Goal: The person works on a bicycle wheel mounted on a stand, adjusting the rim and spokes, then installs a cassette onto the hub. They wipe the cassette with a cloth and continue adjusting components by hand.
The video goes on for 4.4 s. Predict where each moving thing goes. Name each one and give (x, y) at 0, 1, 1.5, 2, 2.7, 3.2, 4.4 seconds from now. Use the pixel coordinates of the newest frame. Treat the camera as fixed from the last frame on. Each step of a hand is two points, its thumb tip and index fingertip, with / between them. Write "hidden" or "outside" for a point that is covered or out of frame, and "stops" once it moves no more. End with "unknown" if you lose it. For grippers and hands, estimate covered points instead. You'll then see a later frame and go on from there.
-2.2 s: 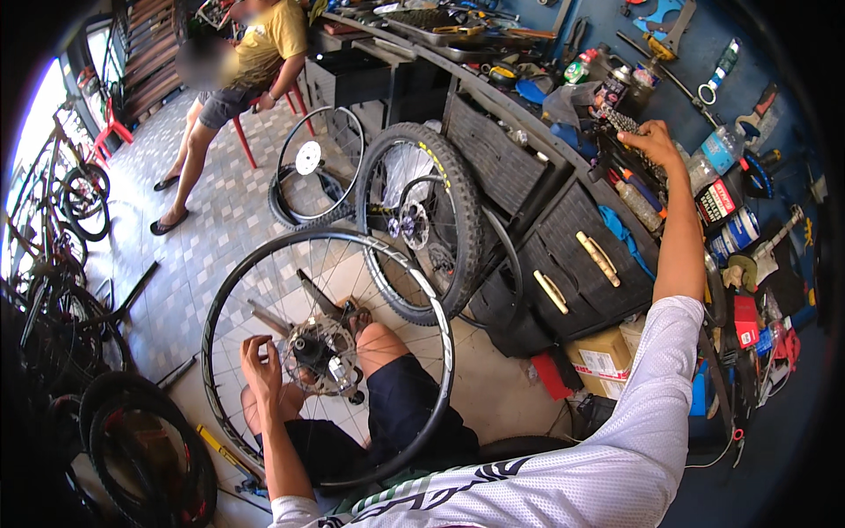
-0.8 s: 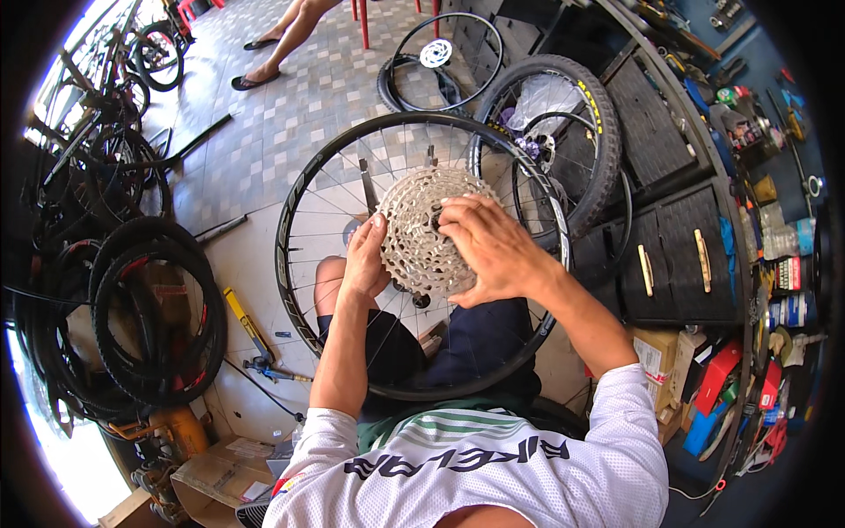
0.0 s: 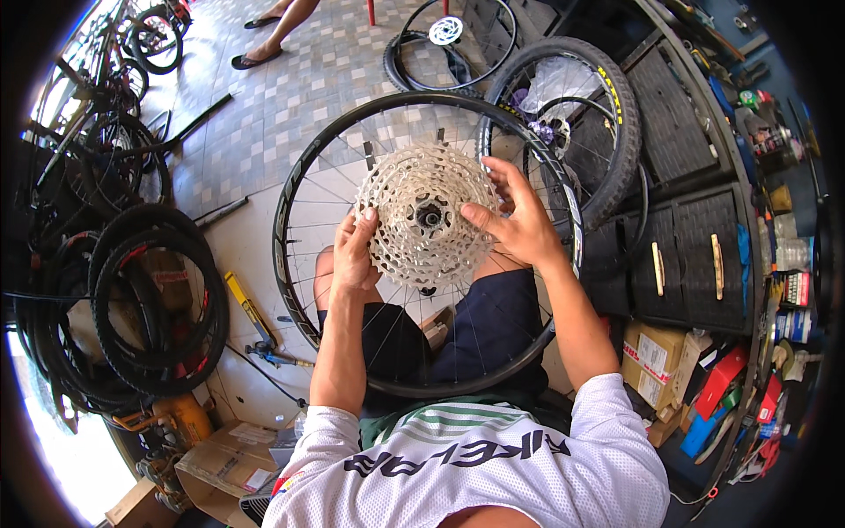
small silver sprocket: hidden (520, 183) (518, 221) (509, 244) (513, 256) stops
left hand: (369, 212)/(383, 200) (372, 213)/(383, 198) (368, 206)/(389, 199) (369, 199)/(380, 195) (383, 210)/(388, 198) stops
right hand: (464, 215)/(484, 165) (541, 166)/(529, 162) (496, 181)/(488, 192) (484, 206)/(487, 206) (487, 216)/(488, 218) stops

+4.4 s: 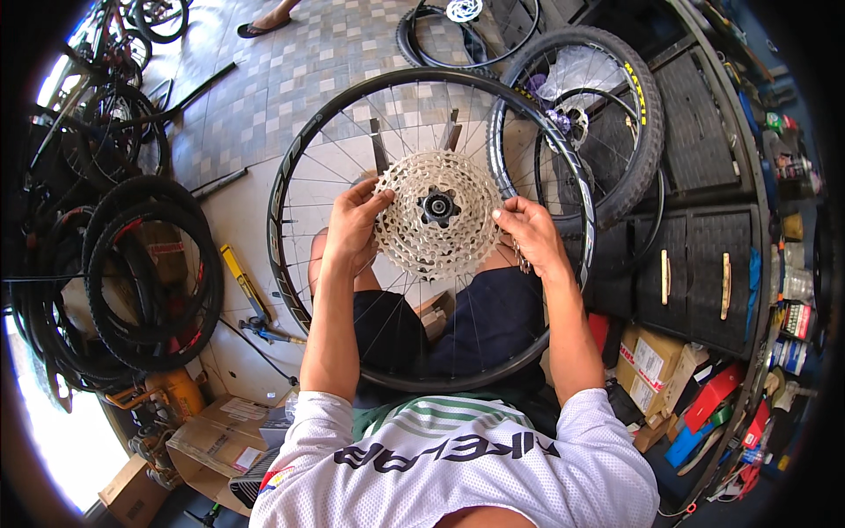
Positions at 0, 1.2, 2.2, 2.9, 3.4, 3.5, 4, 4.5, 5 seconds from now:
small silver sprocket: (522, 256) (444, 197) (440, 207) stops
left hand: (391, 190)/(391, 180) (419, 198)/(420, 187) stops
right hand: (496, 211)/(498, 213) (466, 192)/(454, 163) (466, 206)/(458, 185) (462, 205)/(462, 190) stops

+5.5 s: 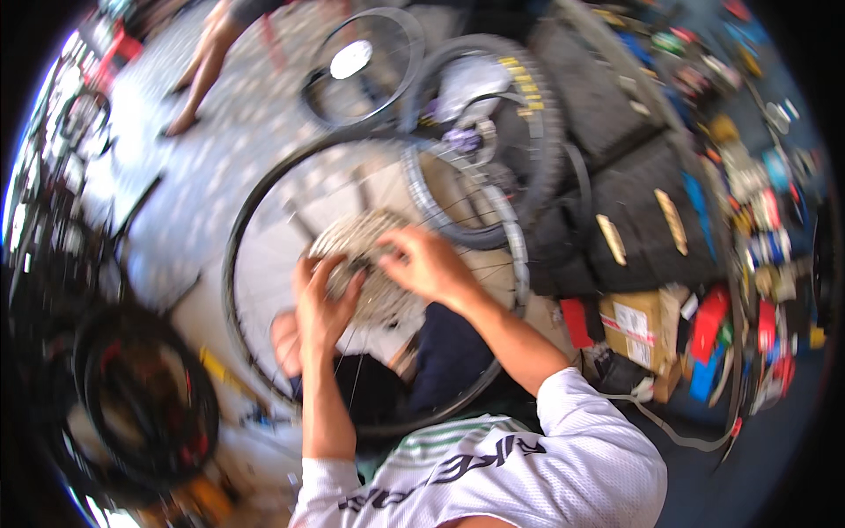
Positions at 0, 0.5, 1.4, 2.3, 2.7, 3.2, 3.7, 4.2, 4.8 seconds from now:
small silver sprocket: hidden hidden hidden (733, 146) (681, 110) (362, 263) (310, 254) stops
thin spacer ring: hidden hidden hidden hidden hidden (365, 263) (356, 238) (362, 265) (362, 265)
left hand: (358, 277)/(344, 255) (284, 266)/(273, 256) (228, 275)/(227, 285) (234, 270)/(231, 272) (259, 265)/(257, 262) (357, 278)/(355, 272) (304, 263)/(312, 267) stops
right hand: (387, 259)/(387, 238) (690, 148)/(691, 142) (718, 163)/(721, 163) (734, 144)/(736, 149) (693, 114)/(683, 113) (373, 265)/(370, 261) (359, 237)/(356, 225) (371, 271)/(368, 264) (378, 275)/(370, 257)

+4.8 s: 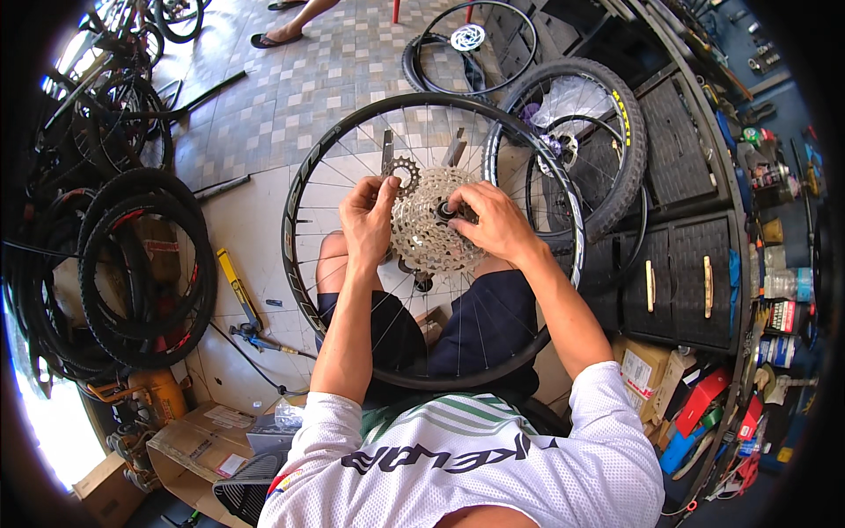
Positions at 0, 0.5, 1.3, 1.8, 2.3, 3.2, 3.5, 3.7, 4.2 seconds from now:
small silver sprocket: (403, 176) (403, 176) (408, 178) (411, 180) (418, 184) (434, 187) (436, 189) (439, 195) (447, 210)
left hand: (393, 179)/(395, 189) (393, 179)/(395, 191) (399, 182)/(403, 191) (402, 184)/(404, 193) (408, 186)/(409, 192) (408, 189)/(413, 182) (414, 193)/(414, 183) (415, 195)/(417, 186) (432, 205)/(430, 193)
right hand: (457, 224)/(458, 205) (452, 224)/(449, 195) (456, 223)/(453, 195) (449, 226)/(454, 198) (453, 214)/(457, 188) (457, 189)/(453, 184) (459, 191)/(455, 186) (459, 199)/(456, 193) (465, 213)/(464, 197)

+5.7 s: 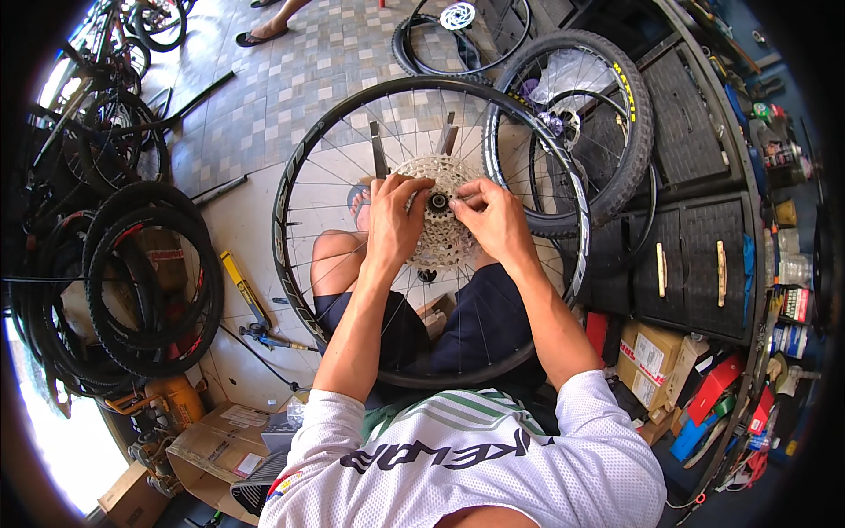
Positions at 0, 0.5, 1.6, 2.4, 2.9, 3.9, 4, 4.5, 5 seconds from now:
small silver sprocket: (438, 202) (439, 201) (415, 200) hidden hidden hidden hidden hidden hidden
small silver sprocket: hidden hidden hidden hidden hidden hidden hidden (787, 264) (765, 218)
left hand: (423, 194)/(429, 182) (423, 192)/(430, 182) (418, 212)/(412, 182) (269, 182)/(262, 196) (270, 183)/(265, 196) (273, 181)/(267, 192) (272, 182)/(267, 192) (270, 181)/(264, 191) (330, 166)/(328, 159)
right hand: (455, 203)/(464, 194) (455, 203)/(465, 194) (602, 187)/(615, 173) (778, 256)/(780, 258) (775, 254)/(780, 265) (770, 277)/(773, 280) (771, 275)/(771, 280) (790, 265)/(785, 262) (779, 223)/(761, 211)

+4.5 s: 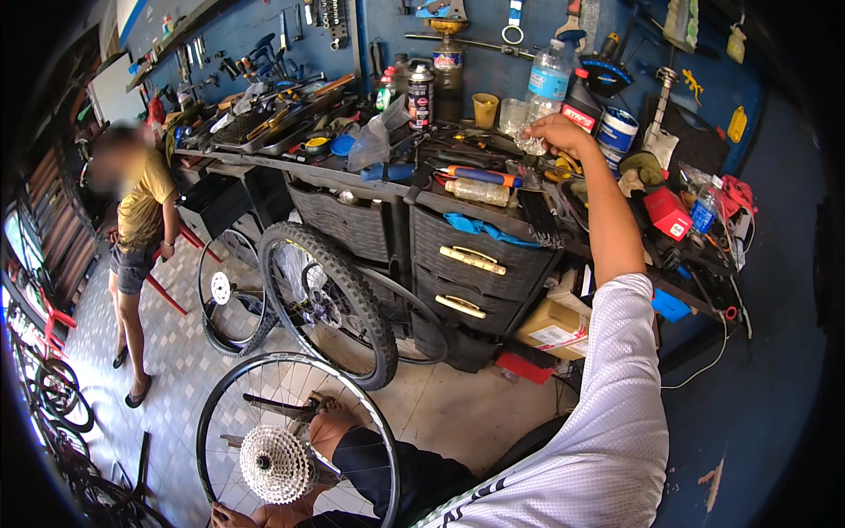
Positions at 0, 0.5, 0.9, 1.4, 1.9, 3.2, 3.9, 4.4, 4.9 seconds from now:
small silver sprocket: (526, 135) (342, 264) (301, 464) (338, 465) hidden hidden hidden hidden hidden
bundle of black spokes: (541, 218) (541, 218) (541, 218) (541, 218) (541, 218) (542, 230) (567, 228) stops
left hand: (211, 501)/(214, 507) (214, 480)/(210, 477) (314, 466)/(299, 452) (346, 462)/(341, 458) (343, 461)/(335, 457) (336, 464)/(336, 462) stops
right hand: (526, 131)/(524, 137) (344, 251)/(344, 258) (298, 460)/(299, 448) (414, 225)/(415, 209) (530, 144)/(523, 137) (519, 219)/(536, 177) (546, 209)/(552, 188) (548, 151)/(554, 140) (520, 171)/(511, 163)

